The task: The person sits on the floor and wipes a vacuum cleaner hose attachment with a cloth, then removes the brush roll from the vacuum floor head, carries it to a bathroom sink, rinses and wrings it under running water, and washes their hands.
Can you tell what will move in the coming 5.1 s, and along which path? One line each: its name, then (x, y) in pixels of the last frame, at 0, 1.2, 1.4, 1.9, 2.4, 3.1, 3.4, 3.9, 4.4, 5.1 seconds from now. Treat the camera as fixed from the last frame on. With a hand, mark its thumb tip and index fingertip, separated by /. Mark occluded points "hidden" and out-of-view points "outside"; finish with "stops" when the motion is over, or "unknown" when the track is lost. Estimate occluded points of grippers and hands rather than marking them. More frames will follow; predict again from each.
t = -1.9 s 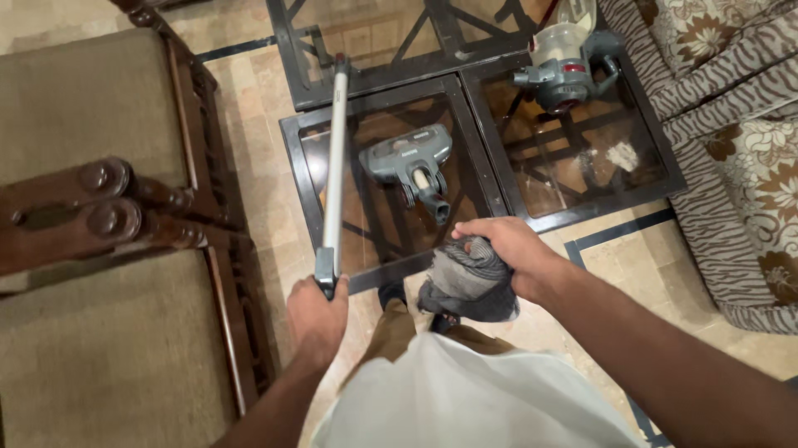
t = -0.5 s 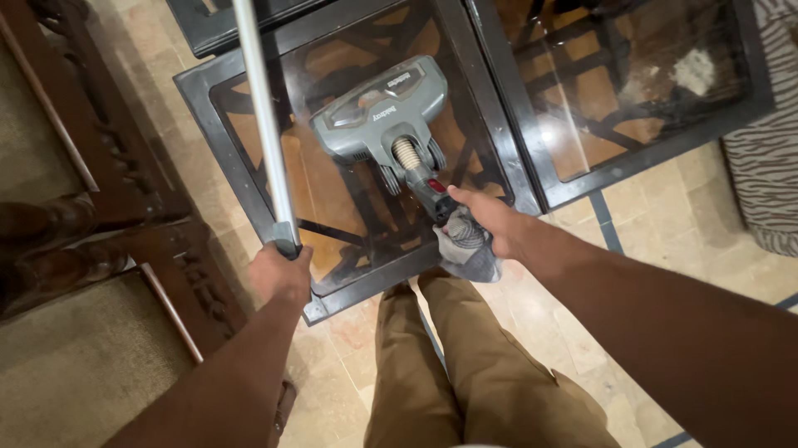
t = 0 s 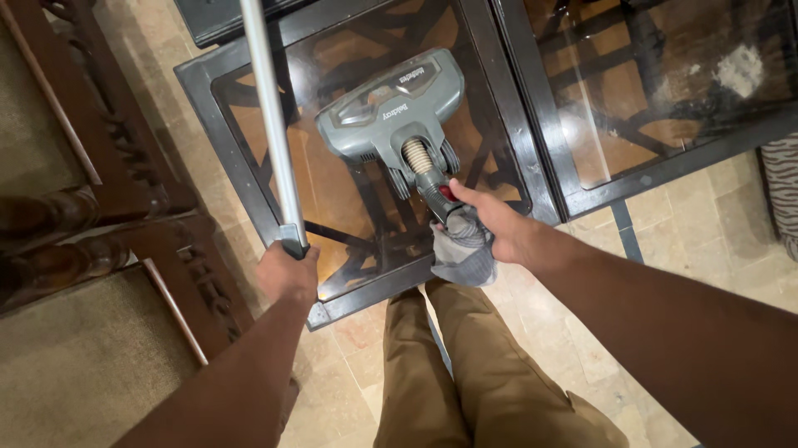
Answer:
grey striped cloth: (463, 249) (484, 251) (476, 255) (459, 279) (466, 302) (463, 259) (462, 256) (468, 250) (465, 248) (478, 249)
grey vacuum floor head: (399, 117) (404, 115) (374, 111) (370, 187) (393, 197) (399, 210) (399, 213) (394, 215) (396, 224) (408, 223)
red and blue brush roll: hidden hidden hidden (355, 150) (385, 162) (393, 181) (391, 185) (388, 188) (388, 196) (401, 197)
left hand: (317, 248)/(295, 253) (384, 156)/(344, 154) (422, 124)/(363, 141) (366, 179)/(369, 182) (372, 210)/(384, 212) (374, 235)/(369, 228) (375, 238)/(373, 233) (338, 217)/(320, 216) (331, 212)/(315, 221) (340, 207)/(325, 217)
right hand: (453, 184)/(438, 206) (449, 211)/(452, 204) (446, 222)/(480, 190) (448, 273)/(471, 231) (468, 284)/(488, 266) (453, 235)/(469, 222) (455, 228)/(467, 212) (463, 191)/(476, 188) (450, 184)/(466, 175) (460, 183)/(475, 175)

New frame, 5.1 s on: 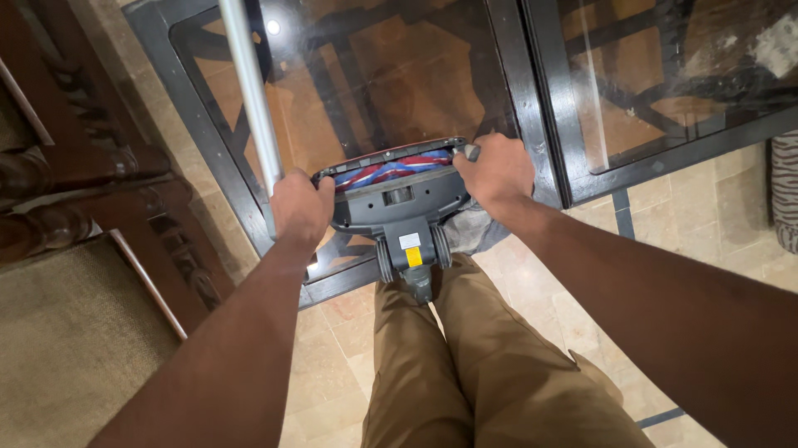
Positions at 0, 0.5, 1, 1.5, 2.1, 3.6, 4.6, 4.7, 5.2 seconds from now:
grey striped cloth: (471, 228) (482, 228) (483, 229) (499, 201) (465, 220) (477, 198) (467, 237) (474, 230) (462, 244)
grey vacuum floor head: (399, 199) (409, 201) (412, 203) (408, 209) (415, 219) (423, 199) (421, 201) (418, 190) (418, 190)
red and blue brush roll: (393, 169) (402, 172) (405, 174) (405, 173) (413, 167) (427, 170) (517, 189) (527, 192) (453, 166)
left hand: (327, 179)/(311, 187) (333, 186)/(321, 190) (337, 189)/(326, 199) (334, 196)/(328, 201) (340, 193)/(338, 200) (352, 191)/(347, 195) (352, 175)/(333, 167) (376, 164)/(365, 165) (440, 183)/(448, 206)
right hand: (457, 157)/(473, 149) (466, 158)/(482, 147) (467, 161)/(485, 150) (402, 202)/(372, 181) (378, 198)/(342, 198) (387, 223)/(342, 206) (479, 244)/(446, 200) (485, 241)/(446, 198) (476, 260)/(424, 237)

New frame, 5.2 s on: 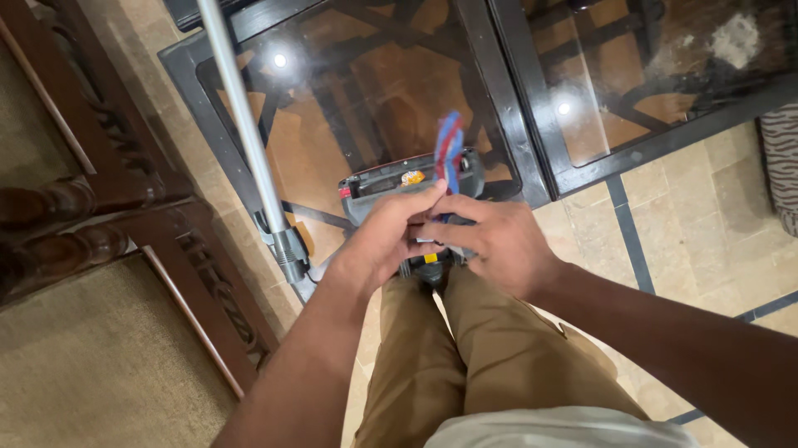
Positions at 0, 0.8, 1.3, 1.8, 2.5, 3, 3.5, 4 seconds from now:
grey striped cloth: (459, 239) (539, 126) (509, 129) (511, 156) (537, 173) stops
red and blue brush roll: (445, 168) (378, 205) (396, 214) (418, 204) (448, 242) (501, 257) (737, 354) outside
left hand: (435, 184)/(445, 205) (388, 237)/(399, 237) (401, 250)/(409, 254) (413, 251)/(424, 252) (394, 282)/(399, 280) (407, 246)/(421, 208) (653, 257)/(696, 233) outside
right hand: (473, 252)/(423, 232) (574, 65)/(571, 34) (514, 161)/(525, 136) (507, 177)/(517, 157) (516, 195)/(491, 199) (624, 268)/(592, 258) outside/(780, 444) outside

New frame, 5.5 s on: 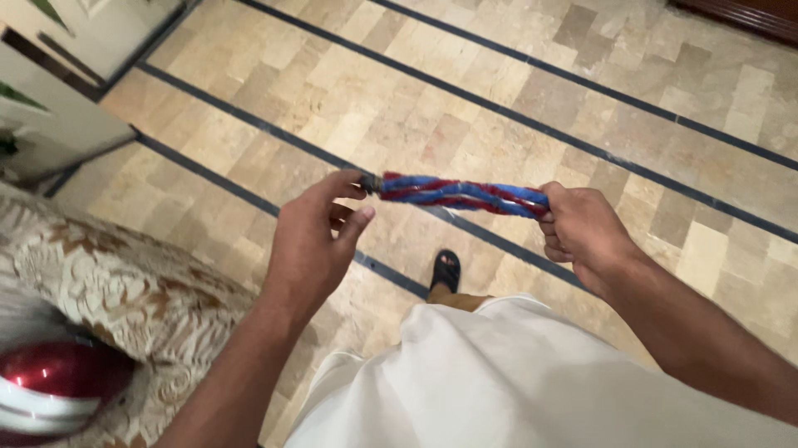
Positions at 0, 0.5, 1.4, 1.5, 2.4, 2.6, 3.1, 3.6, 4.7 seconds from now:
red and blue brush roll: (459, 194) (457, 88) outside outside outside outside outside outside outside
left hand: (369, 206)/(361, 179) (377, 103)/(374, 81) outside outside outside outside outside outside outside
right hand: (544, 192)/(550, 215) (532, 75)/(538, 88) outside outside outside outside outside outside outside

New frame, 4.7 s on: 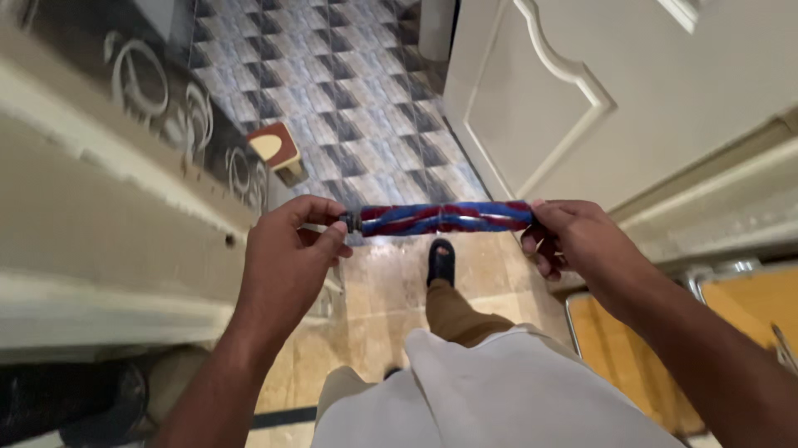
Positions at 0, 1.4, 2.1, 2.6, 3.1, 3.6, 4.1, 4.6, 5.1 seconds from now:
red and blue brush roll: (443, 218) outside outside outside outside outside outside outside outside
left hand: (343, 229)/(344, 220) outside outside outside outside outside outside outside outside
right hand: (538, 202)/(527, 237) outside outside outside outside outside outside outside outside

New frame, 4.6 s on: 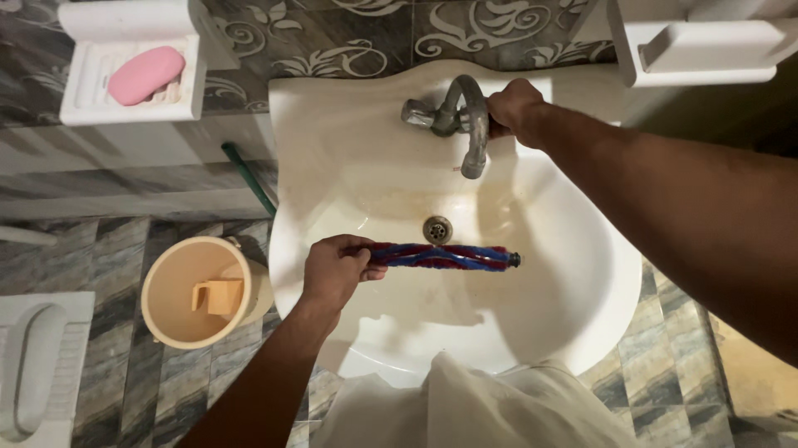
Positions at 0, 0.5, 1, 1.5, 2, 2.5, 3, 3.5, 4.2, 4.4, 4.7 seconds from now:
red and blue brush roll: (439, 256) (441, 254) (438, 243) (442, 236) stops
left hand: (363, 250)/(374, 246) (364, 246)/(377, 245) (364, 239)/(377, 237) (367, 232)/(378, 230) (368, 229)/(381, 229) (367, 232)/(379, 231) (368, 230)/(381, 230) (370, 229)/(383, 229) stops
right hand: (478, 100)/(480, 110) (486, 101)/(489, 107) (477, 107)/(483, 103) (474, 114)/(477, 102) (485, 114)/(491, 95) (485, 117)/(475, 95) (482, 120)/(474, 96) (482, 121)/(477, 93) (470, 98)/(462, 85) (469, 112)/(464, 92) (458, 108)/(469, 107)

